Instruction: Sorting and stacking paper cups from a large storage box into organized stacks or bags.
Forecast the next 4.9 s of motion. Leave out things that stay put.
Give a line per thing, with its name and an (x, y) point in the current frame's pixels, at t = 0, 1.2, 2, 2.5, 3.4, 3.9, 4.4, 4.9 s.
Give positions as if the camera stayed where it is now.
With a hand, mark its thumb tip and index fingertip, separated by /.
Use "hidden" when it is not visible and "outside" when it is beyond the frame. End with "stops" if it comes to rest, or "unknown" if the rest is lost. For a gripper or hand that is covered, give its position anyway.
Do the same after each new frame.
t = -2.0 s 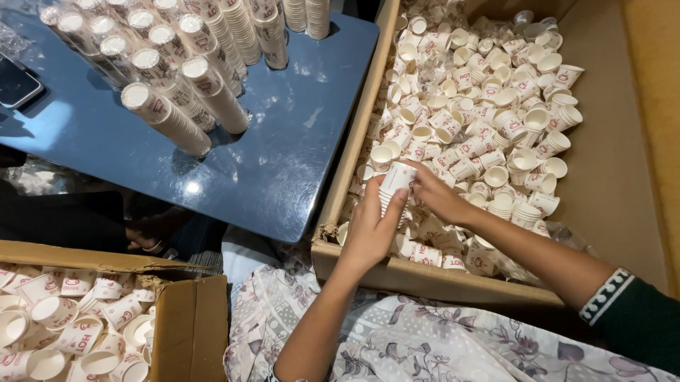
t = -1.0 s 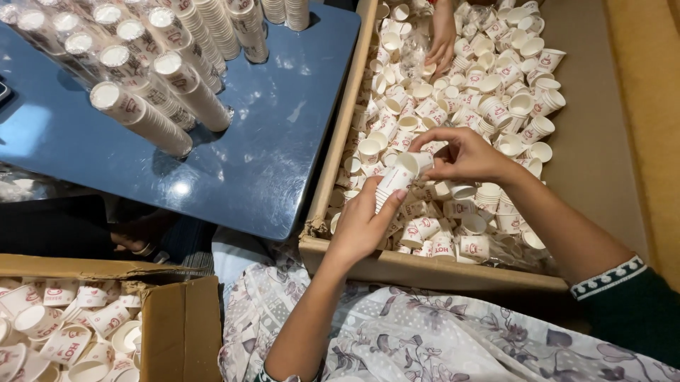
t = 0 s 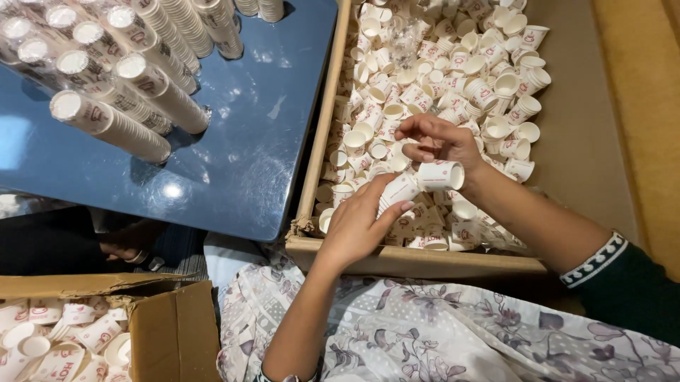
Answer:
tall stack of paper cups: (395, 194) (374, 185) (398, 202) (385, 175) (390, 177) (384, 176) (386, 174) (388, 171)
white paper cup: hidden hidden (420, 189) (395, 160) hidden hidden hidden hidden
white paper cup: hidden hidden hidden hidden (406, 140) (401, 145) (398, 153) (397, 158)
left hand: (408, 202)/(394, 178) (380, 180)/(372, 172) (408, 213)/(396, 175) (386, 182)/(374, 166) (390, 185)/(378, 174) (390, 182)/(376, 155) (384, 181)/(376, 152) (384, 185)/(375, 158)
right hand: (427, 123)/(407, 127) (394, 233)/(379, 211) (422, 214)/(367, 160) (408, 172)/(397, 146) (417, 142)/(401, 128) (397, 161)/(389, 155) (408, 155)/(387, 122) (412, 164)/(393, 144)

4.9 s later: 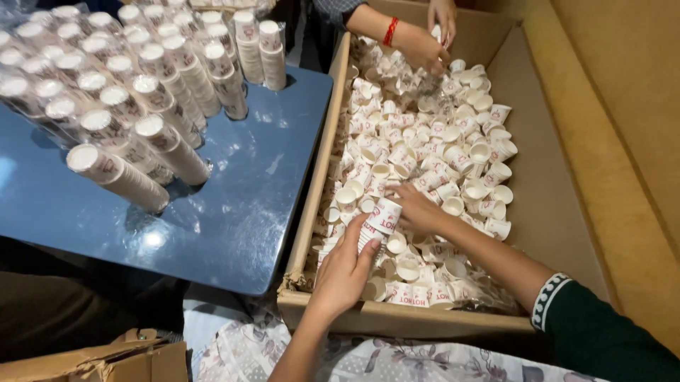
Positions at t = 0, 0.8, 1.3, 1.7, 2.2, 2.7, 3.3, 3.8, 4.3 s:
tall stack of paper cups: (377, 226) (374, 231) (374, 236) (373, 239) (363, 230) (367, 230) (373, 230) stops
white paper cup: hidden (389, 181) (381, 198) (381, 201) (373, 205) (374, 217) hidden hidden hidden
few nested paper cups: hidden hidden hidden hidden hidden hidden hidden (401, 172) (381, 209)
left hand: (374, 239)/(365, 214) (372, 238)/(363, 216) (374, 237)/(362, 218) (374, 236)/(365, 219) (363, 228)/(354, 208) (369, 235)/(359, 216) stops
right hand: (398, 219)/(380, 200) (399, 180)/(394, 168) (385, 198)/(379, 184) (387, 203)/(385, 188) (386, 210)/(386, 197) (398, 185)/(392, 170) (404, 223)/(406, 208) (405, 161)/(401, 164) (391, 213)/(388, 197)

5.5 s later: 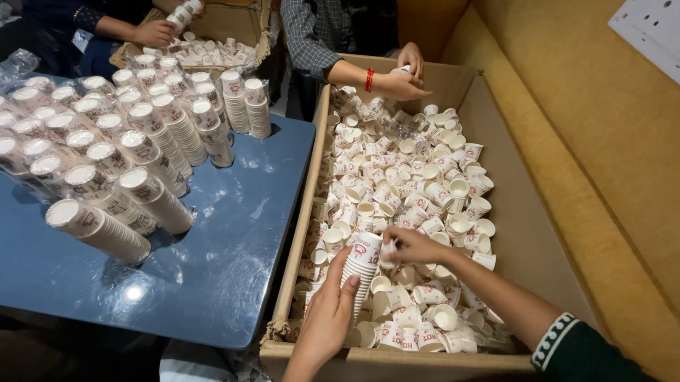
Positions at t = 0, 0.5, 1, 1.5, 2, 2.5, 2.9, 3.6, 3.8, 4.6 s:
tall stack of paper cups: (359, 271) (364, 268) (367, 268) (368, 269) (360, 265) (362, 268) (364, 267) (288, 236) (210, 244) (227, 257)
white paper cup: (389, 250) (373, 247) (376, 247) hidden hidden hidden hidden hidden hidden hidden
white paper cup: hidden hidden hidden (394, 208) (370, 241) (371, 244) hidden hidden hidden hidden
white paper cup: hidden hidden hidden hidden hidden hidden (395, 221) (285, 210) hidden hidden
left hand: (354, 273)/(348, 248) (357, 279)/(351, 244) (358, 278)/(353, 246) (359, 281)/(356, 246) (354, 278)/(346, 243) (352, 281)/(348, 246) (353, 284)/(350, 248) (296, 265)/(279, 236) (232, 260)/(203, 240) (243, 269)/(210, 255)
right hand: (384, 259)/(389, 248) (382, 254)/(381, 237) (413, 264)/(410, 237) (412, 192)/(377, 205) (382, 237)/(367, 231) (396, 244)/(387, 226) (398, 216)/(389, 214) (412, 186)/(400, 190) (411, 191)/(402, 191) (368, 174)/(368, 170)

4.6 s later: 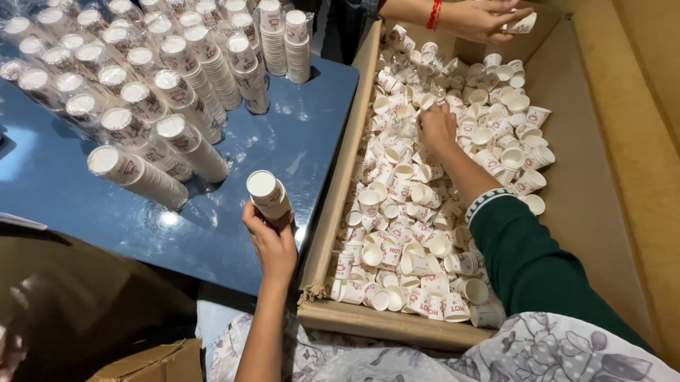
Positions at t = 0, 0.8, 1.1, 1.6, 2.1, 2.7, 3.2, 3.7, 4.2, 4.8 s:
tall stack of paper cups: (271, 202) (272, 197) (272, 197) (272, 197) (272, 197) (272, 197) (272, 197) (272, 197) (272, 197) (236, 209)
clear plastic sleeve: (430, 98) (369, 229) (398, 204) (490, 129) (490, 129) hidden hidden hidden hidden hidden
clear printed plastic sleeve: hidden hidden hidden (443, 158) (441, 161) (419, 154) (427, 165) (329, 214) (263, 147) (222, 199)
left hand: (285, 215)/(253, 198) (360, 229)/(347, 211) (358, 214)/(343, 194) (385, 264)/(381, 233) (388, 268)/(385, 237) (362, 216)/(339, 192) (335, 202)/(339, 190) (289, 196)/(297, 199) (236, 181)/(246, 194) (254, 212)/(249, 205)
right hand: (419, 128)/(419, 123) (394, 226)/(392, 220) (419, 196)/(416, 195) (445, 179)/(443, 168) (446, 167)/(448, 161) (486, 130)/(482, 130) (545, 116)/(470, 140) (329, 181)/(320, 181) (280, 168)/(284, 171) (265, 180)/(266, 188)

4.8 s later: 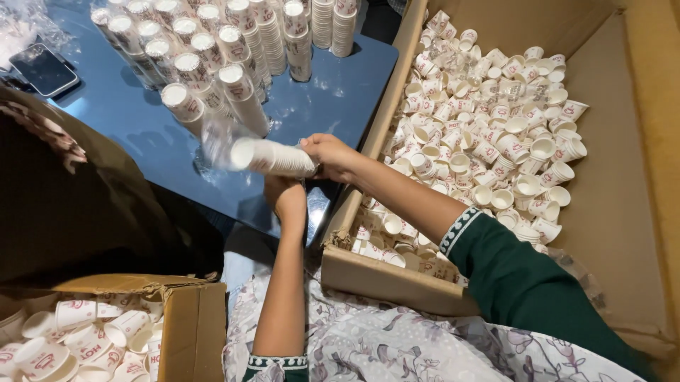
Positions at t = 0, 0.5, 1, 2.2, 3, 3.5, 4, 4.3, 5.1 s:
tall stack of paper cups: (274, 158) (325, 240) (324, 239) (304, 236) (333, 208) (232, 146) (240, 116) stops
clear printed plastic sleeve: (260, 154) (325, 240) (327, 244) (306, 237) (333, 208) (232, 146) (240, 116) stops
left hand: (287, 170)/(283, 163) (280, 168)/(272, 178) (222, 179)/(241, 183) (255, 207)/(277, 212) (341, 215)/(303, 185) (264, 157)/(221, 150) (274, 149)/(222, 149) (371, 174)/(346, 149) (411, 187)/(415, 176)
right hand: (300, 140)/(300, 149) (298, 159)/(293, 172) (332, 179)/(320, 188) (301, 200)/(300, 179) (329, 133)/(329, 135) (368, 118)/(360, 110) (482, 139)/(480, 133) (419, 173)/(418, 148) (425, 202)/(425, 170)

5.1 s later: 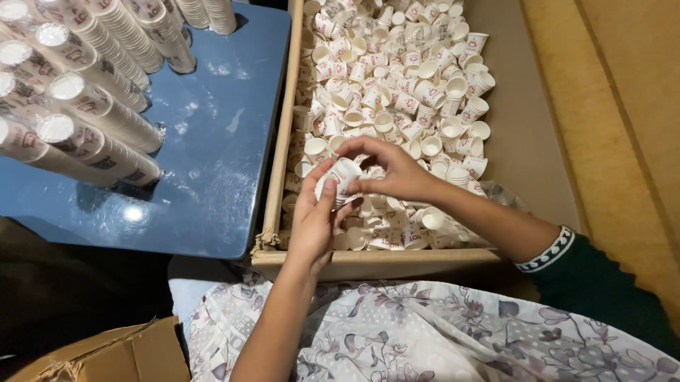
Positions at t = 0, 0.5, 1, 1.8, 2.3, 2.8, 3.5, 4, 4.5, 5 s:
short stack of paper cups: (338, 183) (330, 187) (329, 184) (331, 187) (332, 192) (344, 198) (343, 196) (340, 195) (333, 193) (339, 195)
few nested paper cups: hidden hidden (399, 133) (336, 161) (337, 180) hidden hidden hidden hidden hidden
white paper cup: hidden hidden hidden hidden hidden (360, 171) (349, 186) hidden hidden hidden
white paper cup: hidden hidden hidden hidden hidden hidden hidden (351, 154) (337, 181) hidden
white paper cup: hidden hidden hidden hidden hidden hidden hidden (385, 163) (385, 178) (342, 180)
left hand: (329, 178)/(333, 163) (323, 184)/(323, 171) (318, 183)/(321, 168) (332, 182)/(331, 166) (339, 196)/(324, 182) (349, 211)/(334, 200) (350, 200)/(336, 187) (344, 198)/(330, 184) (341, 194)/(331, 174) (347, 201)/(327, 169)
right hand: (349, 191)/(340, 155) (435, 191)/(421, 178) (408, 139)/(403, 123) (352, 177)/(338, 146) (366, 206)/(360, 189) (359, 183)/(354, 163) (372, 195)/(369, 181) (365, 175)/(376, 161) (370, 193)/(376, 180) (358, 170)/(343, 158)

